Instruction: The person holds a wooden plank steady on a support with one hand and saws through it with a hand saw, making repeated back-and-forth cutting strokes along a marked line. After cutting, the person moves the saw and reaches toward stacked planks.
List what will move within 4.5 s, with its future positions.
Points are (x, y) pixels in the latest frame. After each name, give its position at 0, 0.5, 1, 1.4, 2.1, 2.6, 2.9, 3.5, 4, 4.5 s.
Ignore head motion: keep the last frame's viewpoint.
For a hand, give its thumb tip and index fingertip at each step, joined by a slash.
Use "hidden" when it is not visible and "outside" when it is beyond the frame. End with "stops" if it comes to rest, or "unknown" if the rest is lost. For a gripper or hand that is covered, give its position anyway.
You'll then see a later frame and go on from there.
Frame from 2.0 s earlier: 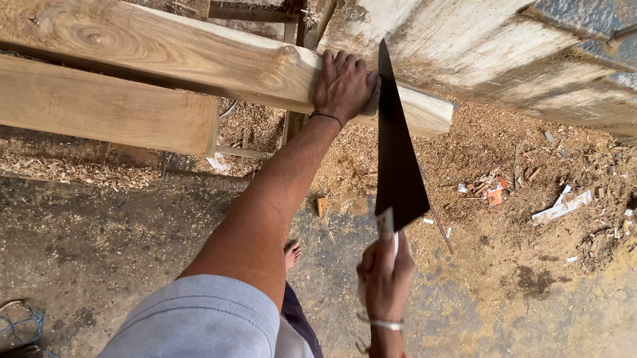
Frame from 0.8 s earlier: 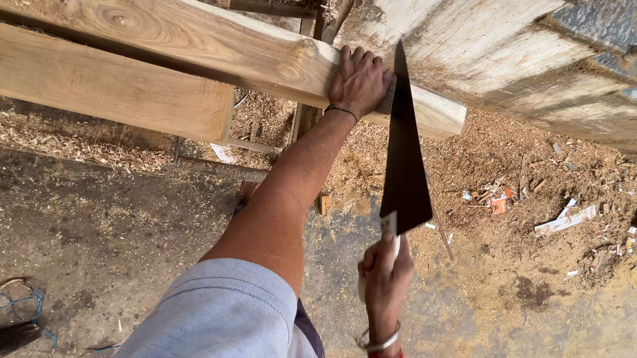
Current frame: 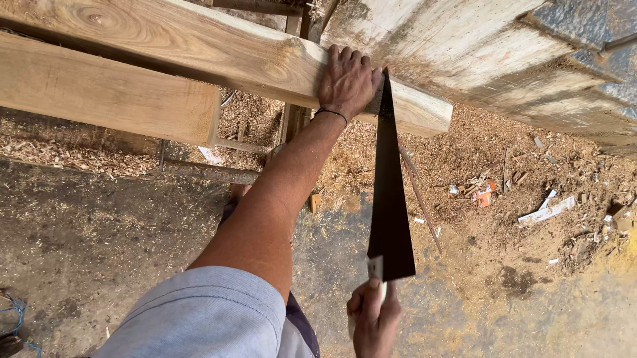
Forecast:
hand saw with dark blade and white handle: (390, 209) (368, 227) (363, 198) (393, 101) (398, 216) (398, 191) (397, 114) (395, 108) (399, 173) (385, 216)
left hand: (381, 65)/(363, 64) (377, 69)/(359, 66) (377, 69)/(358, 61) (365, 67)/(360, 62) (379, 68)/(362, 63) stops
right hand: (378, 277)/(377, 259) (348, 292)/(333, 298) (342, 255)/(344, 240) (375, 156)/(365, 159) (385, 300)/(371, 289) (389, 264)/(367, 271) (387, 159)/(371, 171) (385, 147)/(370, 165) (388, 226)/(369, 238) (371, 285)/(360, 276)

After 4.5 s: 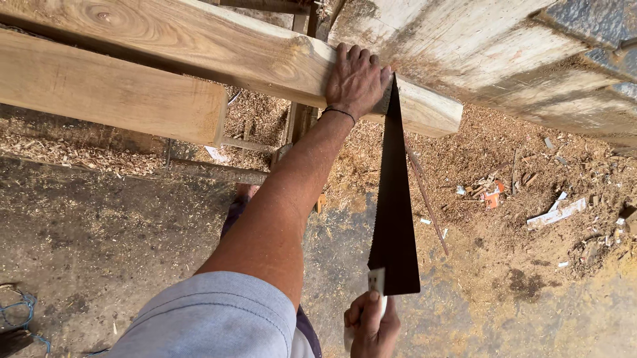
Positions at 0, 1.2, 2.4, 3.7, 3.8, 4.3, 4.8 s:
hand saw with dark blade and white handle: (394, 219) (370, 217) (406, 98) (408, 99) (399, 174) (403, 106) (405, 102)
right hand: (379, 289)/(369, 279) (351, 275)/(338, 273) (398, 149)/(386, 143) (395, 148)/(379, 153) (387, 227)/(370, 234) (387, 159)/(373, 163) (392, 153)/(380, 156)

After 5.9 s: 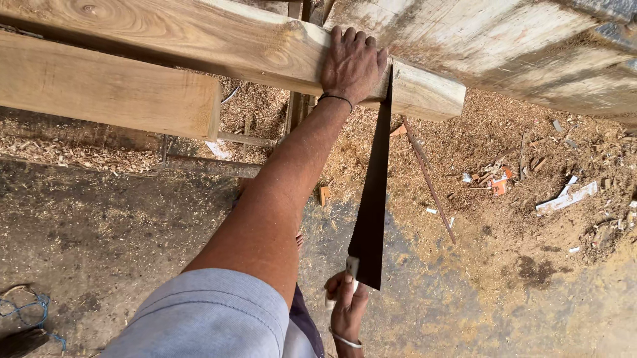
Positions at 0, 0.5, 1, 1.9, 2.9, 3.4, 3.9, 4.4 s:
hand saw with dark blade and white handle: (371, 212) (409, 74) (419, 132) (395, 164) (404, 86) (391, 138) (364, 203) (403, 131)
right hand: (352, 272)/(334, 283) (403, 115)/(389, 113) (415, 186)/(393, 197) (381, 224)/(366, 223) (391, 142)/(378, 145) (373, 199)/(366, 194) (341, 262)/(323, 265) (397, 185)/(377, 196)

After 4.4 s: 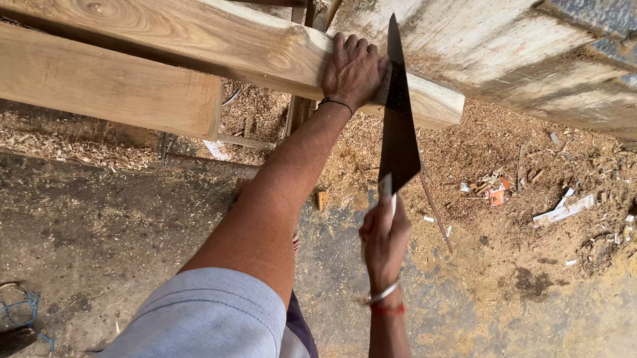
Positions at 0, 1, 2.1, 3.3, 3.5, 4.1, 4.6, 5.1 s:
hand saw with dark blade and white handle: (399, 139) (406, 209) (387, 156) (372, 167) (355, 217) (401, 89) (401, 146) (390, 209)
right hand: (392, 192)/(372, 202) (397, 287)/(377, 287) (371, 215)/(354, 226) (350, 221)/(343, 217) (328, 274)/(314, 282) (392, 133)/(379, 131) (391, 203)/(393, 186) (377, 280)/(373, 263)

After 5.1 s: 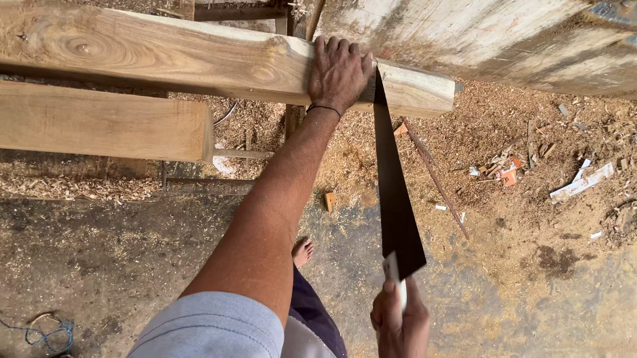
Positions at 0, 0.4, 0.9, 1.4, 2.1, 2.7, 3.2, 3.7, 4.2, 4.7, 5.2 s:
hand saw with dark blade and white handle: (396, 204) (385, 171) (389, 101) (394, 86) (392, 113) (393, 120) (398, 89) (393, 201) (403, 91) (402, 70) (405, 116)
left hand: (369, 56)/(350, 55) (366, 56)/(351, 50) (360, 58)/(352, 49) (370, 60)/(354, 58) (373, 58)/(355, 56) (376, 55)/(359, 54) stops
right hand: (390, 277)/(385, 260) (374, 231)/(373, 222) (377, 157)/(371, 160) (383, 135)/(377, 140) (378, 170)/(384, 159) (379, 182)/(382, 169) (385, 150)/(385, 144) (383, 266)/(377, 265) (397, 142)/(395, 121) (396, 120)/(382, 141) (400, 164)/(384, 173)

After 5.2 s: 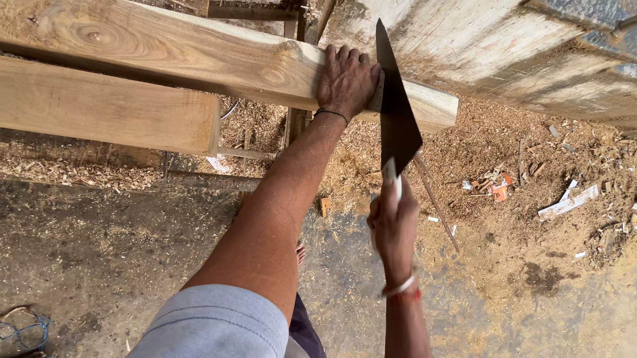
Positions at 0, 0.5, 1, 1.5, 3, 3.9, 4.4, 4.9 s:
hand saw with dark blade and white handle: (399, 127) (402, 187) (380, 238) (374, 214) (383, 223) (401, 115) (418, 189) (410, 220)
right hand: (392, 173)/(375, 181) (396, 252)/(380, 257) (366, 303)/(355, 302) (359, 273)/(356, 259) (374, 287)/(358, 292) (398, 159)/(383, 185) (423, 259)/(399, 250) (406, 297)/(394, 279)

